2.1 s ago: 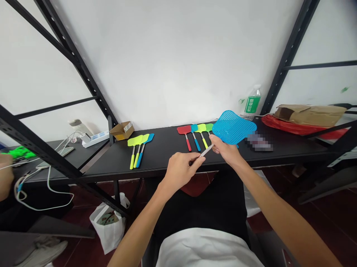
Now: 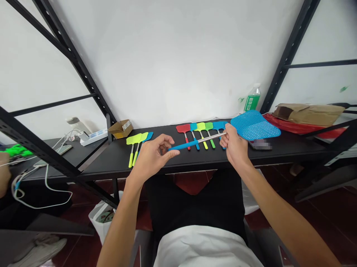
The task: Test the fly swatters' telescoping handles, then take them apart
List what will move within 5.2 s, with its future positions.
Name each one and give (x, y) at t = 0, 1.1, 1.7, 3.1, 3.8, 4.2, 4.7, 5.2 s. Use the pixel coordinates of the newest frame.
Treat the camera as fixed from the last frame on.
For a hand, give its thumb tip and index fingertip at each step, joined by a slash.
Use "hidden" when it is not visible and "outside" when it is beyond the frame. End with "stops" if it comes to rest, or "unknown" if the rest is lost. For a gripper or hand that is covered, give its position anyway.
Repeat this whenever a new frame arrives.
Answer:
left hand: (180, 150)/(175, 145) (174, 143)/(170, 148) (170, 141)/(168, 151) (175, 147)/(170, 142) (173, 144)/(169, 148) (176, 148)/(170, 144) stops

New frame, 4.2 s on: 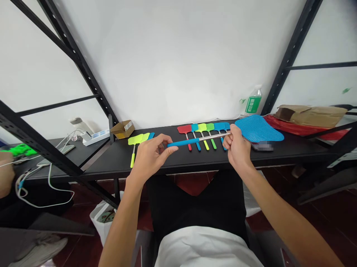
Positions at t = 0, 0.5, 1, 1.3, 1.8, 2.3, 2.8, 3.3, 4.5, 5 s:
left hand: (177, 148)/(172, 145) (177, 149)/(172, 144) (176, 149)/(171, 146) (174, 147)/(169, 159) (173, 146)/(170, 152) (168, 142)/(166, 158) (170, 143)/(166, 159) (171, 142)/(168, 159) (181, 152)/(174, 147) (180, 152)/(175, 146)

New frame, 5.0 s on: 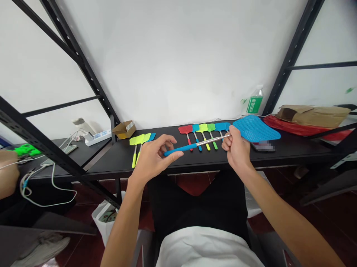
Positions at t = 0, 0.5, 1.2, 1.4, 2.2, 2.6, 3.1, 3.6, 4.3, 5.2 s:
blue telescoping fly swatter: (251, 130) (253, 128) (256, 131) (257, 133) (259, 134) stops
left hand: (182, 152)/(176, 146) (184, 155)/(180, 151) (182, 153)/(176, 149) (181, 151)/(177, 149) (172, 142)/(170, 154) (169, 141)/(166, 157) (174, 144)/(172, 142) (174, 144)/(171, 142) (165, 138)/(165, 152) (164, 137)/(160, 156)

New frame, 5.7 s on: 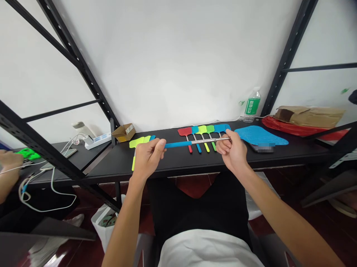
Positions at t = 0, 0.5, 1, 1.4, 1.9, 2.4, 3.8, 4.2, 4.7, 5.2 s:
blue telescoping fly swatter: (255, 136) (252, 135) (251, 134) (255, 134) (241, 142) (239, 138) (242, 140) (242, 137) stops
left hand: (165, 140)/(165, 154) (169, 146)/(166, 155) (168, 145)/(164, 159) (173, 148)/(169, 146) (192, 156)/(192, 157) (192, 153)/(187, 160) (190, 158)/(192, 154) (191, 156)/(189, 160) (191, 157)/(190, 159) (191, 158)/(189, 162)
right hand: (226, 127)/(232, 146) (221, 130)/(230, 146) (219, 131)/(232, 147) (224, 129)/(234, 145) (208, 139)/(215, 158) (206, 139)/(209, 158) (206, 137)/(210, 156) (206, 136)/(212, 158) (206, 137)/(211, 158) (204, 139)/(209, 160)

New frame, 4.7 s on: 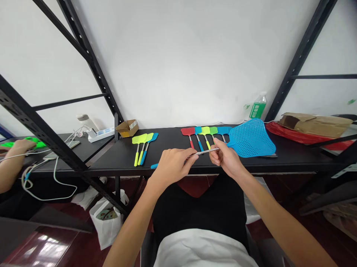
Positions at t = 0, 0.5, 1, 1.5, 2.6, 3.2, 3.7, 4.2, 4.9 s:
blue telescoping fly swatter: (249, 139) (248, 139) (250, 139) (253, 139) (251, 143) (255, 143) (255, 144) (258, 138) (254, 138)
left hand: (197, 155)/(195, 157) (196, 156)/(194, 161) (195, 158)/(194, 161) (196, 156)/(193, 161) (191, 159)/(191, 165) (190, 160)/(196, 165) (191, 160)/(194, 166) (197, 157)/(198, 155) (196, 153)/(195, 151)
right hand: (213, 137)/(217, 158) (211, 139)/(214, 160) (212, 138)/(216, 161) (213, 138)/(216, 161) (209, 142)/(212, 164) (211, 141)/(213, 164) (210, 141)/(212, 165) (218, 136)/(219, 157) (209, 140)/(218, 156)

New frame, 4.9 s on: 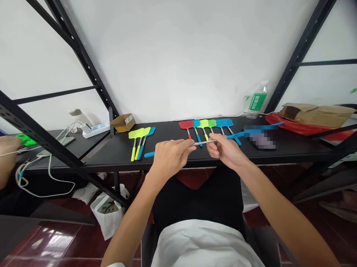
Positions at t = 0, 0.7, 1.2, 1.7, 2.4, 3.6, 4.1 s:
blue telescoping fly swatter: (255, 130) (261, 132) (266, 137) (264, 140) (276, 140) (290, 137) (309, 137)
left hand: (194, 147)/(193, 145) (195, 148)/(193, 146) (194, 147)/(190, 149) (194, 148)/(188, 152) (197, 150)/(192, 151) (198, 150)/(193, 149) (189, 148)/(185, 153)
right hand: (208, 133)/(217, 150) (207, 131)/(214, 152) (210, 136)/(215, 153) (207, 138)/(211, 158) (207, 138)/(209, 160) (209, 135)/(209, 160) (217, 141)/(216, 158)

